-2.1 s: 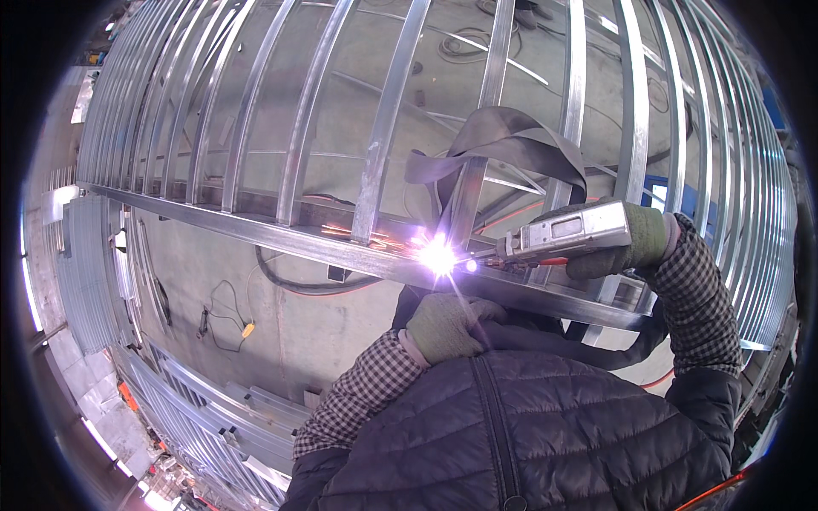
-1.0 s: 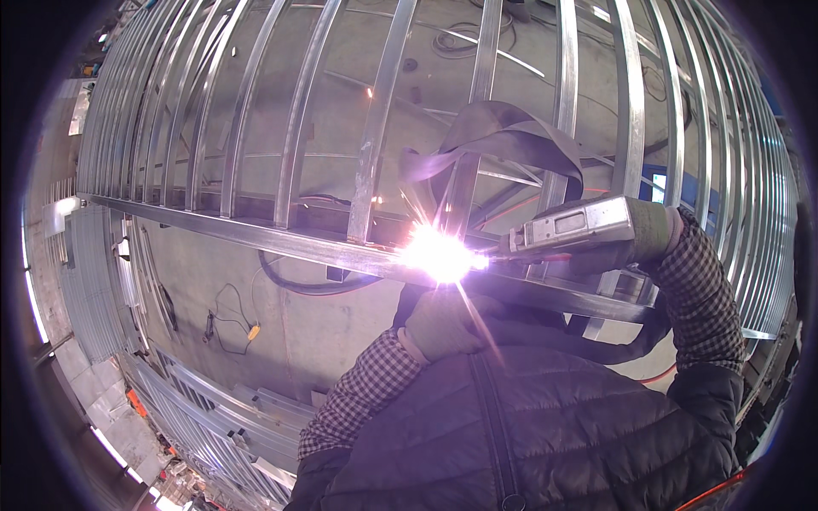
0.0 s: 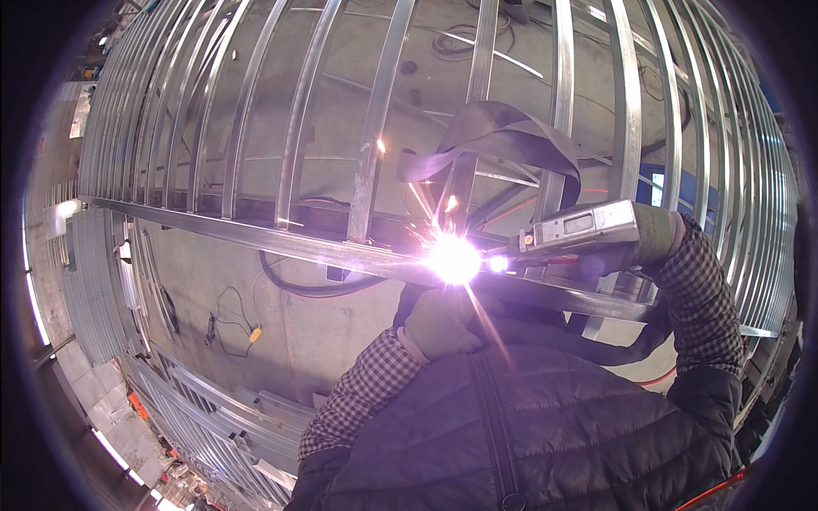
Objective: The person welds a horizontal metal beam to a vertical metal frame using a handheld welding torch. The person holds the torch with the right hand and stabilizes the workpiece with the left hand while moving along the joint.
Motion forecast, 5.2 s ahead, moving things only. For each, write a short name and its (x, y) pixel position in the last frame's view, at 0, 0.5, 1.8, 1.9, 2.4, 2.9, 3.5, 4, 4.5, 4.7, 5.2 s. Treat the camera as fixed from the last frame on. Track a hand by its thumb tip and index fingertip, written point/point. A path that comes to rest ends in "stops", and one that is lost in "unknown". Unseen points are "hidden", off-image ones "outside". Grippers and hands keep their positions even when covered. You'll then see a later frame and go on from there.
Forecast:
silver welding torch: (580, 230) (581, 229) (635, 230) (631, 231) (626, 231) (625, 230) (629, 232) (629, 230) (631, 233) (632, 234) (642, 237)
black sleeved torch cable: (524, 332) (519, 340) (580, 365) (579, 365) (576, 364) stops
left hand: (479, 338)/(489, 305) (474, 348)/(493, 316) (552, 380)/(555, 352) (553, 380)/(554, 354) (552, 378)/(551, 356) (554, 376)/(552, 355) (553, 377)/(554, 353) (554, 375)/(555, 353) (554, 379)/(553, 352) (552, 378)/(552, 350) (547, 376)/(550, 351)
right hand: (583, 263)/(574, 253) (591, 265)/(571, 243) (638, 266)/(618, 240) (636, 269)/(612, 243) (629, 266)/(604, 239) (633, 267)/(604, 241) (640, 270)/(610, 243) (637, 270)/(611, 244) (638, 260)/(640, 260) stops

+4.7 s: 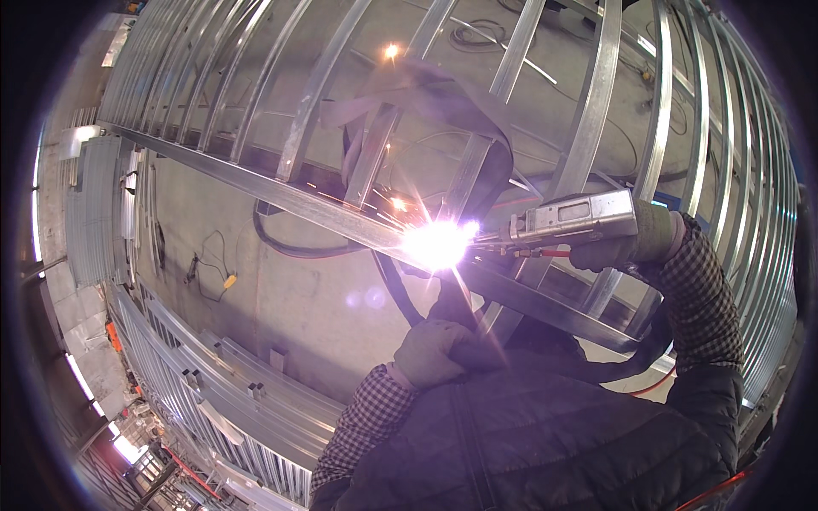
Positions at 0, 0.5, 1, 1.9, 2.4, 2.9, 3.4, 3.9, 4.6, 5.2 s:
silver welding torch: (575, 218) (586, 224) (639, 269) (631, 257) (632, 258) (633, 261) stops
black sleeved torch cable: (496, 358) (495, 361) (521, 384) (537, 380) stops
left hand: (467, 373)/(474, 343) (463, 371)/(471, 343) (486, 393)/(499, 363) (511, 392)/(518, 362) stops
right hand: (581, 256)/(583, 255) (586, 253)/(590, 254) (634, 305)/(617, 273) (630, 294)/(608, 263) (632, 294)/(611, 270) (632, 298)/(605, 263) (635, 293)/(624, 280) (636, 291)/(633, 292) (639, 294)/(645, 296) (640, 297)/(642, 297)

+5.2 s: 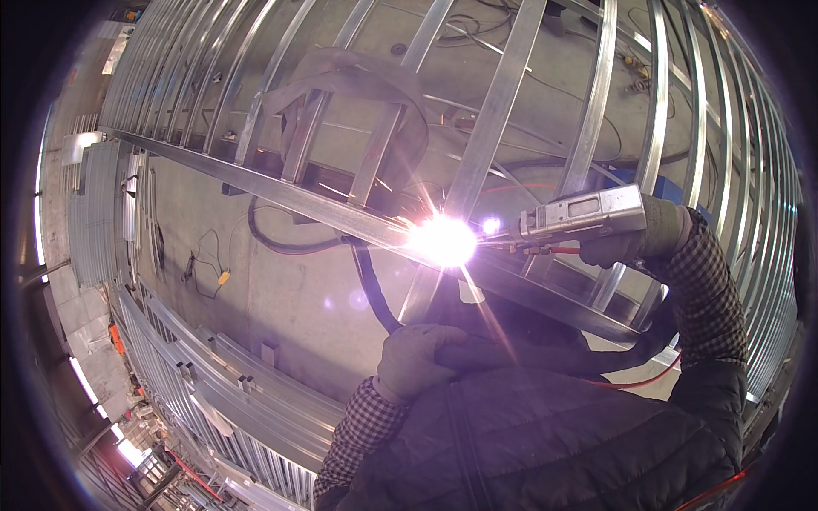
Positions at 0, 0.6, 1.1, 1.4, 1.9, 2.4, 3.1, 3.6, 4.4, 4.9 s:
silver welding torch: (584, 216) (587, 219) (609, 235) (578, 293) (557, 293) (554, 293) (562, 292) (567, 293) (576, 294) (579, 298)
black sleeved torch cable: (481, 356) (482, 356) (480, 364) (474, 378) (473, 388) (483, 386) (481, 385) (487, 382) stops
left hand: (452, 368)/(460, 336) (455, 371)/(461, 337) (450, 376)/(461, 341) (443, 385)/(456, 353) (446, 393)/(462, 365) (459, 392)/(462, 362) (459, 387)/(459, 366) (460, 382)/(462, 363) (462, 384)/(468, 360) (459, 385)/(470, 358)
right hand: (591, 256)/(593, 255) (594, 260)/(581, 250) (603, 274)/(591, 259) (567, 334)/(555, 271) (544, 325)/(532, 266) (540, 329)/(530, 267) (549, 324)/(534, 271) (553, 326)/(537, 274) (563, 328)/(554, 292) (563, 335)/(554, 284)

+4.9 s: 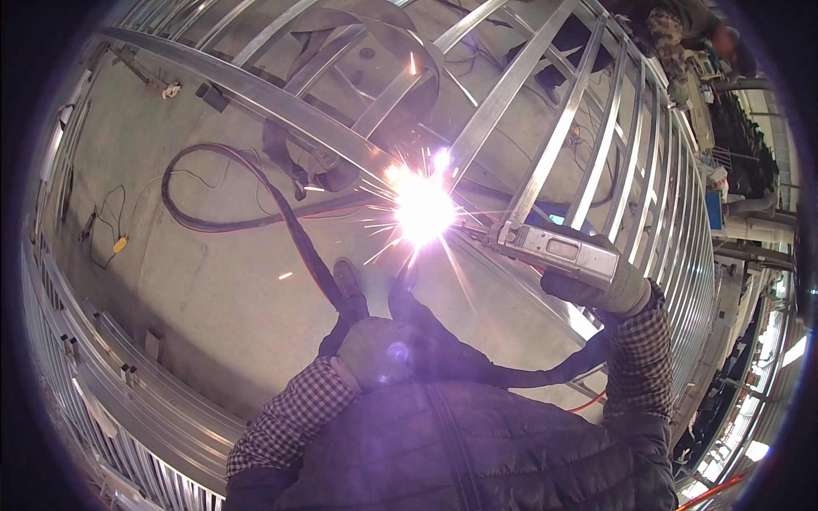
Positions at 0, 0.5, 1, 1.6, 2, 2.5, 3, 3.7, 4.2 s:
silver welding torch: (560, 254) (562, 256) (581, 261) (631, 201) (653, 207) (685, 256) (614, 239) (587, 232) (586, 233)
black sleeved torch cable: (445, 364) (445, 364) (440, 368) (366, 350) (380, 407) (422, 382) (500, 349) (492, 341) (492, 339)
left hand: (407, 369)/(419, 339) (405, 368)/(418, 341) (409, 370)/(418, 344) (303, 351)/(299, 335) (365, 442)/(351, 439) (392, 406)/(384, 397) (472, 358)/(472, 344) (466, 343)/(462, 325) (473, 331)/(471, 324)
right hand: (548, 287)/(535, 245) (547, 288)/(539, 243) (562, 292)/(555, 251) (612, 220)/(599, 227) (644, 244)/(622, 232) (668, 289)/(657, 275) (615, 268)/(595, 245) (586, 264)/(568, 241) (590, 264)/(568, 245)

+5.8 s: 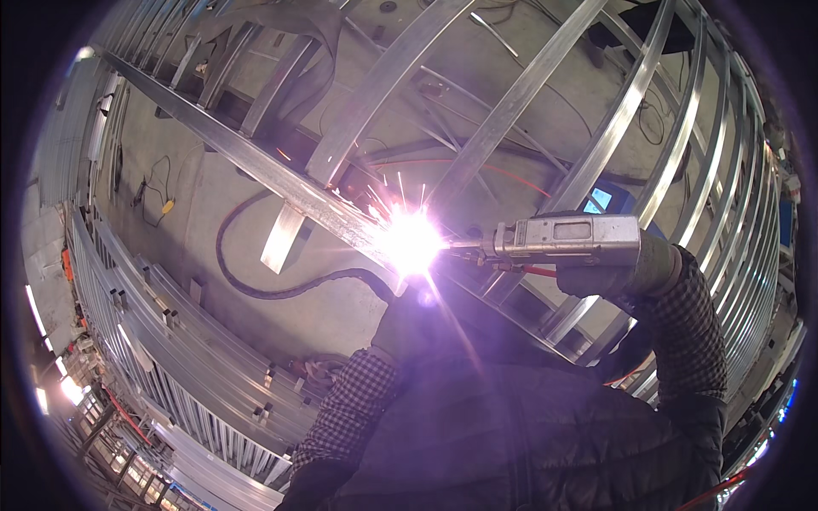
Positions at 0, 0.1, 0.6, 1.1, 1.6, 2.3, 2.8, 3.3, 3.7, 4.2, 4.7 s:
silver welding torch: (573, 240) (573, 241) (575, 243) (614, 265) (613, 300) (608, 298) (608, 298) (606, 298) (608, 303) stops
black sleeved torch cable: (460, 336) (460, 336) (459, 334) (477, 347) (512, 368) (508, 366) (509, 367) (509, 364) (511, 363) (516, 362) (519, 363)
left hand: (429, 316)/(427, 288) (427, 316)/(427, 287) (430, 320)/(433, 314) (440, 342)/(448, 325) (475, 372)/(494, 349) (475, 363)/(492, 344) (482, 355)/(488, 343) (477, 351)/(473, 343) (482, 340)/(482, 337) (487, 340)/(483, 340) (481, 349)/(485, 341)
right hand: (570, 294)/(542, 251) (570, 292)/(547, 256) (570, 275)/(565, 276) (605, 299)/(596, 284) (605, 339)/(591, 298) (598, 335)/(583, 296) (601, 337)/(585, 297) (600, 335)/(585, 296) (600, 337)/(584, 297) (607, 334)/(594, 306) (609, 340)/(590, 298)

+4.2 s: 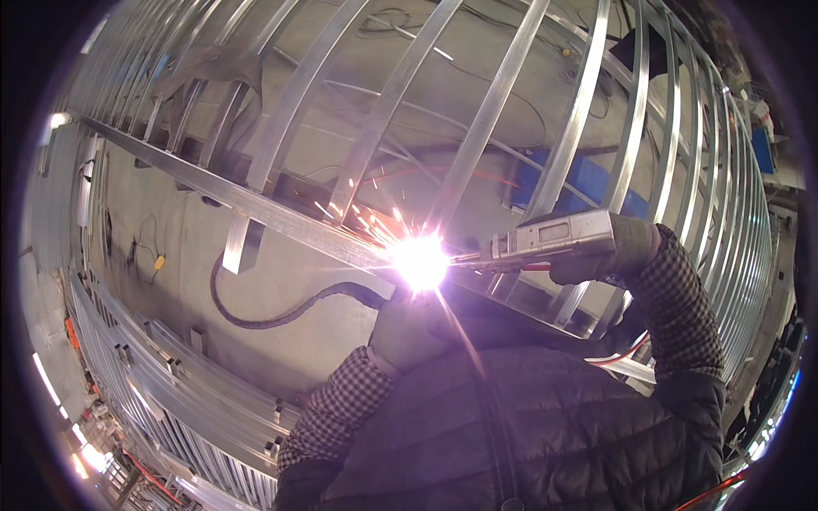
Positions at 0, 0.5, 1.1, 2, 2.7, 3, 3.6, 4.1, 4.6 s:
silver welding torch: (555, 239) (552, 237) (604, 269) (601, 276) (601, 276) (600, 276) (605, 277) stops
black sleeved torch cable: (479, 332) (484, 335) (524, 351) (538, 358) stops
left hand: (443, 315)/(440, 316) (441, 326)/(443, 318) (488, 358)/(503, 332) (505, 362)/(528, 339) (515, 353)/(524, 337) (519, 353)/(525, 337) (518, 352)/(522, 337) (521, 355)/(525, 338) (508, 349)/(518, 335)
right hand: (560, 277)/(535, 250) (558, 279)/(529, 243) (601, 305)/(580, 268) (602, 312)/(577, 273) (602, 310)/(579, 275) (602, 309)/(580, 275) (605, 313)/(583, 276) (606, 309)/(584, 279) (610, 317)/(588, 279)

